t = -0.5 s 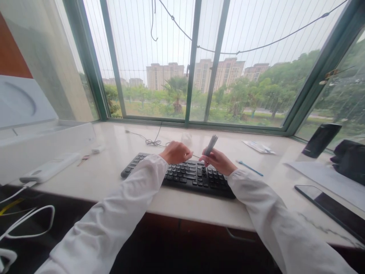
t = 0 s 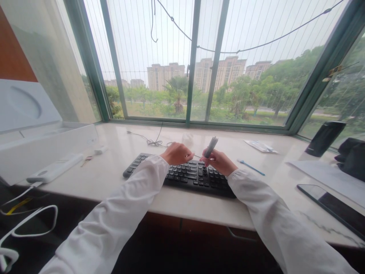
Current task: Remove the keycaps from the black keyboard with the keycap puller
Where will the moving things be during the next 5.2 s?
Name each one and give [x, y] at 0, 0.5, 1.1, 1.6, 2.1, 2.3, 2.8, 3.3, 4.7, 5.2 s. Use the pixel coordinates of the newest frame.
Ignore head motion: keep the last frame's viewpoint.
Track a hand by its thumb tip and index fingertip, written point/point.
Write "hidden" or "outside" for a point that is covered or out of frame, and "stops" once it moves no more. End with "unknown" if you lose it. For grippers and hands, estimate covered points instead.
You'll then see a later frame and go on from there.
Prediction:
dark grey keycap puller: [210, 148] [208, 151] [209, 152] [210, 153] [211, 154] [207, 156] [205, 155] [210, 154] stops
left hand: [193, 154]/[183, 158] [194, 155]/[185, 160] [201, 178]/[202, 163] stops
right hand: [202, 159]/[204, 157] [200, 162]/[201, 158] [201, 165]/[200, 160] [200, 166]/[201, 160] [202, 167]/[202, 163] [200, 167]/[200, 164] [200, 168]/[199, 165] [205, 166]/[205, 164] stops

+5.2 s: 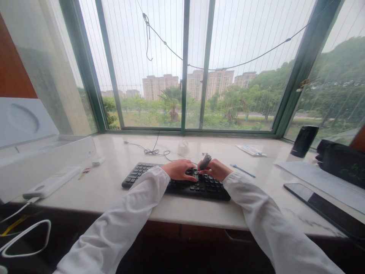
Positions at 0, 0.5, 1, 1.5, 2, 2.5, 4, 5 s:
dark grey keycap puller: [205, 162] [204, 160] [204, 159] [203, 157] [200, 154] [202, 158] [207, 162] hidden
left hand: [196, 182]/[198, 170] [193, 172]/[196, 171] [193, 172]/[195, 172] [193, 167]/[194, 167] [192, 166]/[193, 169] [192, 168]/[194, 169] [196, 174]/[195, 173] [194, 172]/[195, 172]
right hand: [199, 173]/[199, 172] [198, 173]/[198, 170] [196, 171]/[196, 170] [197, 165]/[196, 169] [195, 163]/[196, 169] [196, 172]/[196, 169] [199, 174]/[199, 171] unknown

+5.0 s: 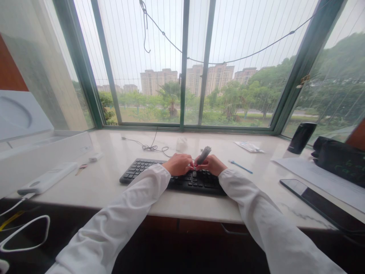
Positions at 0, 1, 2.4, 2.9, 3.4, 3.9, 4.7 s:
dark grey keycap puller: hidden [201, 151] [195, 148] [192, 148] stops

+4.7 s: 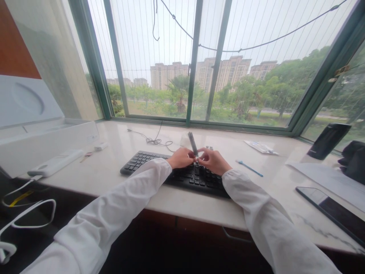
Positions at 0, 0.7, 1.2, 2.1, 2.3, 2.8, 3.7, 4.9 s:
dark grey keycap puller: [193, 145] [192, 144] [192, 144] [196, 144] [198, 144] [200, 145] [202, 146] [211, 148]
right hand: [198, 160]/[196, 154] [197, 160]/[193, 154] [197, 159]/[194, 153] [197, 161]/[200, 157] [197, 159]/[199, 155] [198, 160]/[200, 152] [199, 162]/[202, 154] [203, 163]/[203, 160]

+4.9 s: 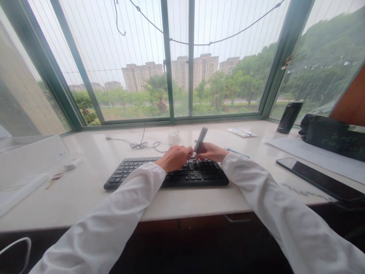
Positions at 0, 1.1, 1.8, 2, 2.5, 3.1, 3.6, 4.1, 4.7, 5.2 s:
dark grey keycap puller: [200, 141] [198, 142] [196, 141] stops

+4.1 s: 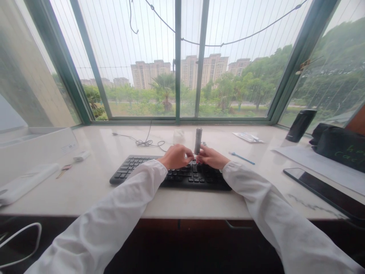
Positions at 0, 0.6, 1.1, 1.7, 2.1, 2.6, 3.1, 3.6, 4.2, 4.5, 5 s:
dark grey keycap puller: [198, 142] [198, 143] [199, 143] [199, 142] [198, 143] [198, 143] [199, 143] [199, 144] [200, 145] [206, 139] [202, 142]
left hand: [193, 158]/[193, 160] [192, 159]/[194, 159] [190, 159]/[193, 160] [190, 160]/[193, 161] [195, 160]/[193, 161] [193, 160]/[193, 161] [192, 160]/[192, 161] [193, 160]/[192, 161] [193, 162]/[194, 161] [197, 173]/[196, 159] [194, 158]/[194, 160]
right hand: [196, 159]/[193, 154] [194, 158]/[193, 153] [195, 160]/[193, 152] [194, 160]/[195, 155] [194, 159]/[195, 155] [193, 159]/[193, 155] [194, 155]/[193, 156] [193, 158]/[194, 156] [195, 157]/[195, 157] [198, 152]/[199, 152] [193, 155]/[197, 157]

